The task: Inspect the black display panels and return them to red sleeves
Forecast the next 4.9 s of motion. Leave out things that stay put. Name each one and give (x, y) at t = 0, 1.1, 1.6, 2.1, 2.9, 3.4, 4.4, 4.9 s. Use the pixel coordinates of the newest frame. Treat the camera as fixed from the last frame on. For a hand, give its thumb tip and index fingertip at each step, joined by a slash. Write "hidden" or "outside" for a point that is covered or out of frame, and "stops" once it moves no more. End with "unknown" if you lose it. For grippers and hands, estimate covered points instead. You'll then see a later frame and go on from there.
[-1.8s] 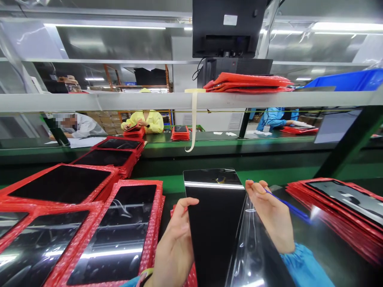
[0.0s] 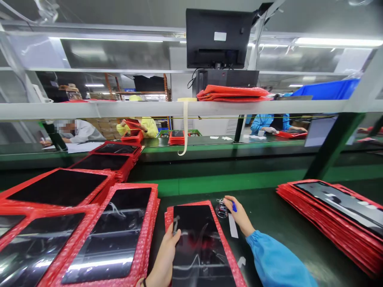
blue ballpoint pen: (232, 206) (229, 243) (231, 240) (236, 250) (249, 273) (247, 276) hidden hidden
black display panel: (199, 246) (199, 242) (198, 240) (138, 243) (121, 224) stops
black display panel: hidden hidden hidden (201, 255) (201, 255) (201, 255) (198, 242) (194, 223)
red bubble-wrap sleeve: (200, 243) (197, 239) (195, 237) (140, 243) (115, 231) stops
left hand: (179, 228)/(177, 218) (177, 242)/(176, 240) (185, 220)/(186, 216) (136, 202)/(140, 197) (154, 230)/(151, 215) (173, 260)/(173, 243) (181, 216)/(175, 198) (172, 197)/(164, 180)
right hand: (224, 198)/(223, 197) (215, 237)/(215, 229) (219, 235)/(217, 223) unknown

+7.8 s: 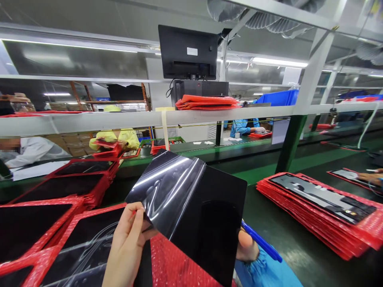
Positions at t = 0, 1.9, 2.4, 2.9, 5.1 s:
blue ballpoint pen: (261, 242) (267, 262) (258, 264) (235, 267) (241, 220)
black display panel: (194, 211) (147, 236) (160, 237) (160, 238) (190, 240)
right hand: (241, 235)/(216, 217) (214, 261)/(205, 254) (210, 265)/(191, 240) (193, 281)/(183, 240) (210, 202)/(216, 196)

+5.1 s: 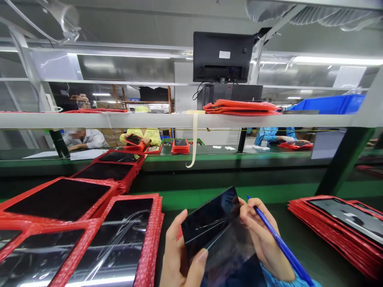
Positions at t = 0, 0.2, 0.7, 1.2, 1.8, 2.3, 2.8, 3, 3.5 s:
blue ballpoint pen: (280, 242) (280, 239) (283, 232) (282, 230) (268, 223) (260, 225) (256, 227) (252, 226) (255, 236)
black display panel: (221, 247) (219, 247) (217, 249) (213, 252) (212, 254) (210, 254) (213, 253) (213, 258) (205, 280)
left hand: (202, 242)/(184, 210) (201, 238)/(179, 202) (174, 215)/(183, 200) (174, 210)/(181, 195) (177, 208)/(181, 191) (179, 211)/(179, 192) (189, 217)/(178, 191) (199, 230)/(173, 196) (178, 244)/(174, 234)
right hand: (242, 213)/(248, 208) (241, 212)/(248, 208) (249, 211)/(257, 211) (251, 212)/(258, 207) (235, 212)/(241, 200) (230, 213)/(235, 198) (229, 212)/(233, 194) (228, 211)/(232, 195) (239, 219)/(238, 216)

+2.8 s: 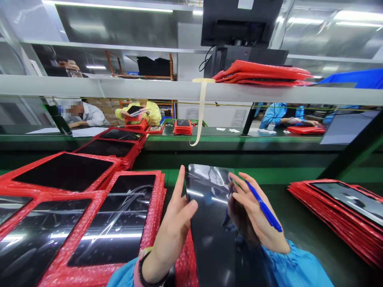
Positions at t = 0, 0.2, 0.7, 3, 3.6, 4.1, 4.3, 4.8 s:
blue ballpoint pen: (262, 206) (258, 205) (255, 212) (254, 260) (257, 261) (253, 261) (257, 256) (286, 245)
black display panel: (218, 229) (217, 232) (205, 244) (109, 215) (116, 219) stops
red bubble-wrap sleeve: hidden (185, 263) (185, 263) (109, 221) (116, 224) stops
left hand: (193, 194)/(181, 169) (203, 206)/(176, 173) (180, 215)/(177, 206) (102, 192)/(103, 190) (183, 269)/(182, 250) (186, 248)/(184, 238) (203, 244)/(200, 234) (195, 218)/(190, 201)
right hand: (234, 191)/(240, 174) (234, 190)/(239, 175) (241, 196)/(239, 194) (236, 234)/(222, 228) (227, 256)/(243, 272) (229, 262)/(245, 273) (229, 247)/(239, 262) (263, 224)/(249, 225)

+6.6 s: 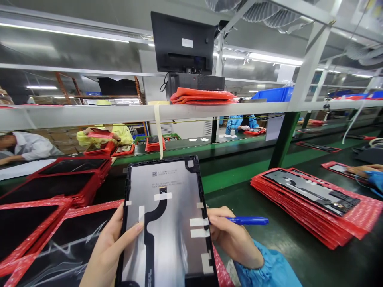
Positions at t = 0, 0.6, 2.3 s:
blue ballpoint pen: (242, 221) (240, 222) (223, 250)
black display panel: (166, 227) (160, 228) (137, 210)
left hand: (143, 215)/(133, 194) (143, 219)/(139, 200) (86, 215)/(95, 214)
right hand: (207, 217)/(204, 235) (204, 206)/(198, 202) (192, 260)/(179, 205)

